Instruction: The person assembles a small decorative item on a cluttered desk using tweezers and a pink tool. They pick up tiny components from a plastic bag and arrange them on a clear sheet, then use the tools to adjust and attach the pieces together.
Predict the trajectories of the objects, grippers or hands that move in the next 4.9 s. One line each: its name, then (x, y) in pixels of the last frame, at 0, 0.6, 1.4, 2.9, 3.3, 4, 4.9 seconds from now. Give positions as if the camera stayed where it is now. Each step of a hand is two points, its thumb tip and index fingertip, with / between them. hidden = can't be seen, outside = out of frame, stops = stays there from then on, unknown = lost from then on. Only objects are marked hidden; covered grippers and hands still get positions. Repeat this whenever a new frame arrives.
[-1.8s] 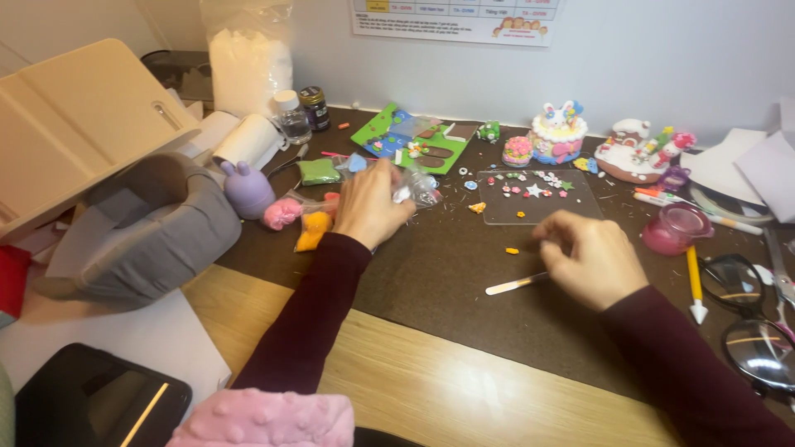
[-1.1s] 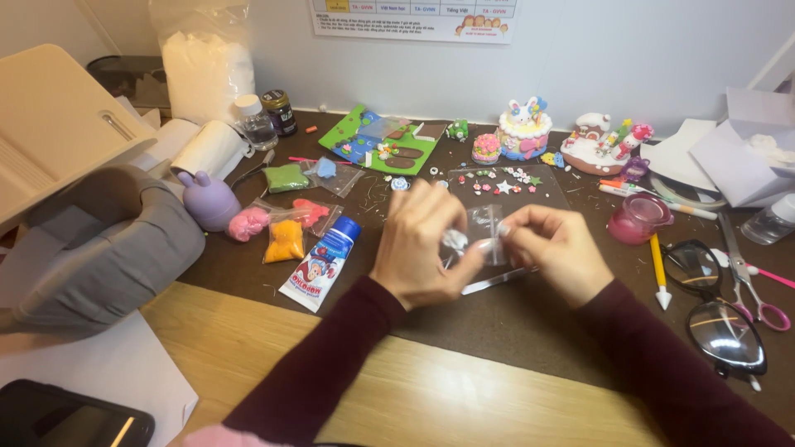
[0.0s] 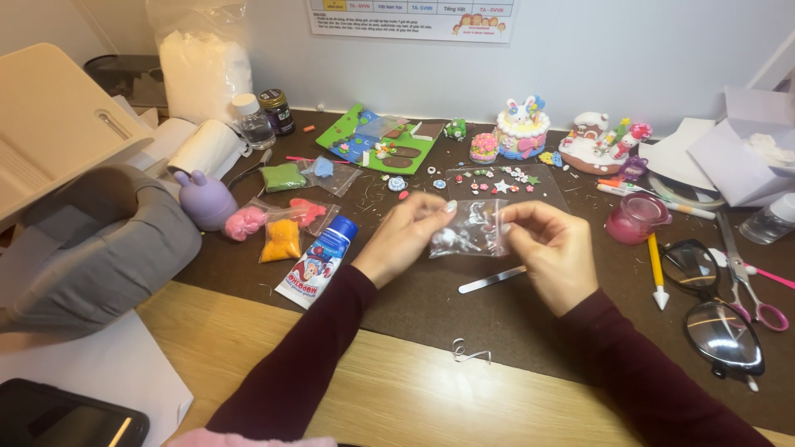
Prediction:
small clear zip bag of white clay: (467, 230) (477, 231) (485, 231) (449, 197) (453, 195) (461, 250) (454, 258)
left hand: (452, 214)/(447, 208) (462, 219)/(473, 211) (466, 221)/(472, 197) (421, 199)/(422, 179) (430, 201)/(432, 182) (470, 220)/(470, 222) (473, 229)/(470, 238)
right hand: (509, 231)/(498, 219) (495, 246)/(477, 228) (492, 241)/(477, 211) (534, 203)/(533, 197) (531, 191)/(526, 191) (497, 236)/(498, 251) (481, 246)/(482, 263)

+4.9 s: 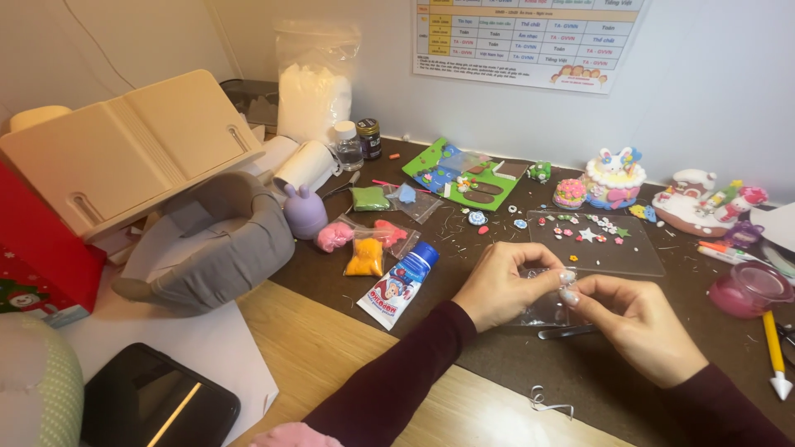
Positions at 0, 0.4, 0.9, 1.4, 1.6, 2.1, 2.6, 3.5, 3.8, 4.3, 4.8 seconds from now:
small clear zip bag of white clay: (547, 302) (552, 303) (546, 289) (467, 274) stops
thin pink sculpting tool: (396, 186) (396, 186) (396, 186) hidden hidden hidden (669, 229) (561, 234) (575, 233) (573, 235) (588, 240)
small orange-yellow clay figure: (528, 246) (528, 246) (528, 246) (528, 246) (528, 246) (528, 246) (531, 241) (538, 231) (547, 227) (549, 231) (545, 233)
left hand: (566, 275)/(560, 284) (574, 283)/(564, 285) (557, 285)/(553, 293) (403, 180)/(403, 182) (417, 194)/(421, 197) (427, 190)/(425, 191) (619, 213)/(603, 215) (529, 229)/(530, 228) (536, 226)/(540, 235) (529, 219)/(533, 229) (479, 219)/(489, 214)
right hand: (566, 293)/(565, 311) (567, 301)/(569, 315) (557, 302)/(559, 319) (572, 291)/(569, 303) (570, 295)/(570, 303) (597, 280)/(597, 290) (644, 229)/(629, 232) (546, 240)/(543, 226) (556, 234)/(554, 228) (556, 238)/(556, 231) (571, 233)/(565, 214)

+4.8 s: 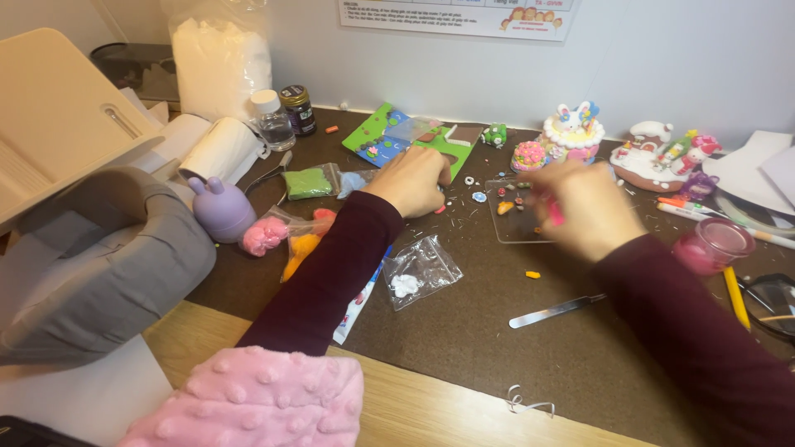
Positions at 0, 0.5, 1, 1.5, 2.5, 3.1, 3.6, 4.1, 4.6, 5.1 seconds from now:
thin pink sculpting tool: (554, 212) (628, 198) (591, 201) stops
left hand: (434, 199)/(445, 191) (530, 238)/(535, 216) (527, 244)/(534, 230) stops
right hand: (534, 204)/(527, 184) (585, 195)/(575, 202) (554, 202)/(553, 218) (552, 205)/(552, 220) (557, 205)/(555, 219) (558, 202)/(555, 217) (560, 202)/(558, 215) (554, 204)/(552, 220) stops

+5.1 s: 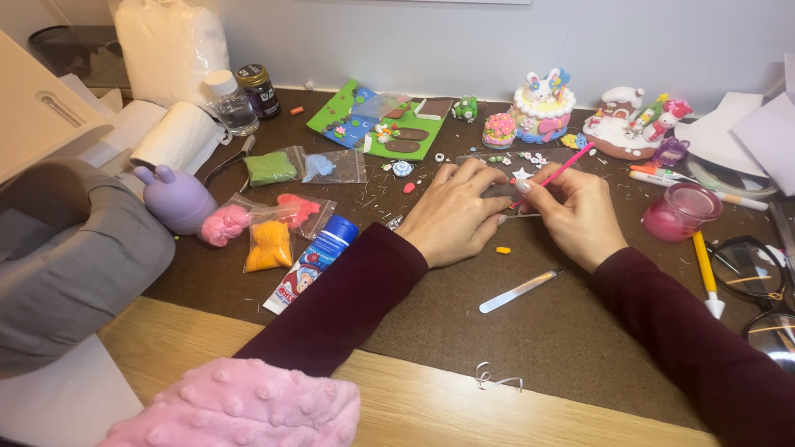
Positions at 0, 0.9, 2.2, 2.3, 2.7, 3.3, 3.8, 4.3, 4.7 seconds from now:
metal tweezers: (522, 289) (522, 289) (522, 289) (522, 289) (522, 289) (522, 289) (522, 289) (528, 299) (637, 167)
thin pink sculpting tool: (555, 174) (557, 173) (570, 239) (560, 237) (569, 240) (647, 187) (618, 267) (634, 266) (634, 266)
left hand: (498, 218)/(506, 205) (498, 217)/(506, 205) (494, 213)/(497, 194) (495, 212)/(498, 193) (494, 212)/(496, 195) (500, 211)/(499, 195) (528, 201)/(529, 201) (514, 181)/(520, 176) (518, 203)/(529, 200)
right hand: (523, 179)/(521, 194) (524, 177)/(523, 192) (549, 233)/(541, 213) (539, 229)/(531, 210) (546, 230)/(538, 209) (624, 166)/(584, 168) (622, 255)/(591, 219) (546, 313)/(527, 292) (633, 170)/(616, 171)

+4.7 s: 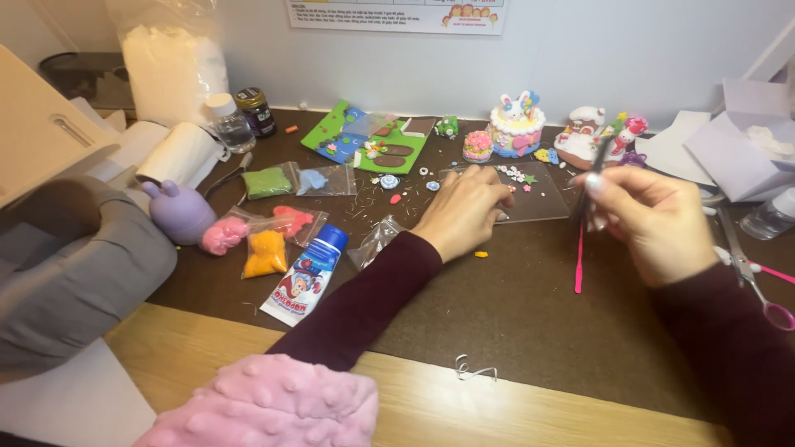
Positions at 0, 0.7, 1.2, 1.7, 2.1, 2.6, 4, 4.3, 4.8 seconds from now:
metal tweezers: (593, 178) (561, 199) (577, 194) (561, 203) (581, 191) (620, 190) (621, 195) (622, 198) (630, 195)
left hand: (497, 212)/(507, 209) (481, 203)/(496, 205) (508, 224)/(512, 199) (500, 220)/(504, 203) (515, 215)/(511, 207) (517, 207)/(529, 206) (542, 198)/(534, 199) stops
right hand: (591, 181)/(578, 181) (562, 194)/(562, 196) (585, 182)/(588, 189) (565, 194)/(567, 197) (586, 181)/(593, 187) (606, 183)/(637, 202) (584, 197)/(590, 169) (580, 196)/(589, 168) (584, 195)/(595, 165)

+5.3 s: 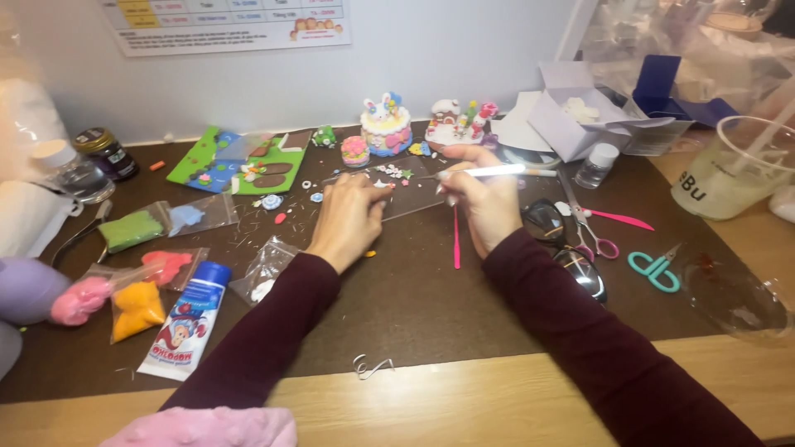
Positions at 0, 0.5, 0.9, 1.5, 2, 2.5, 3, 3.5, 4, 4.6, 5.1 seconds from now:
metal tweezers: (478, 171) (461, 181) (454, 186) (470, 172) (471, 168) (460, 175) (456, 175) (458, 175) stops
left hand: (379, 207)/(389, 197) (394, 200)/(401, 196) (397, 206)/(402, 203) (386, 183)/(389, 186) (367, 186)/(368, 188) (351, 196)/(353, 176) (366, 191)/(364, 196) (364, 183)/(372, 199) (359, 174)/(369, 194) stops
right hand: (443, 179)/(447, 153) (435, 190)/(431, 170) (435, 191)/(429, 173) (447, 174)/(443, 161) (439, 169)/(437, 160) (430, 178)/(429, 170) (429, 179)/(428, 171) (429, 178)/(429, 169) stops

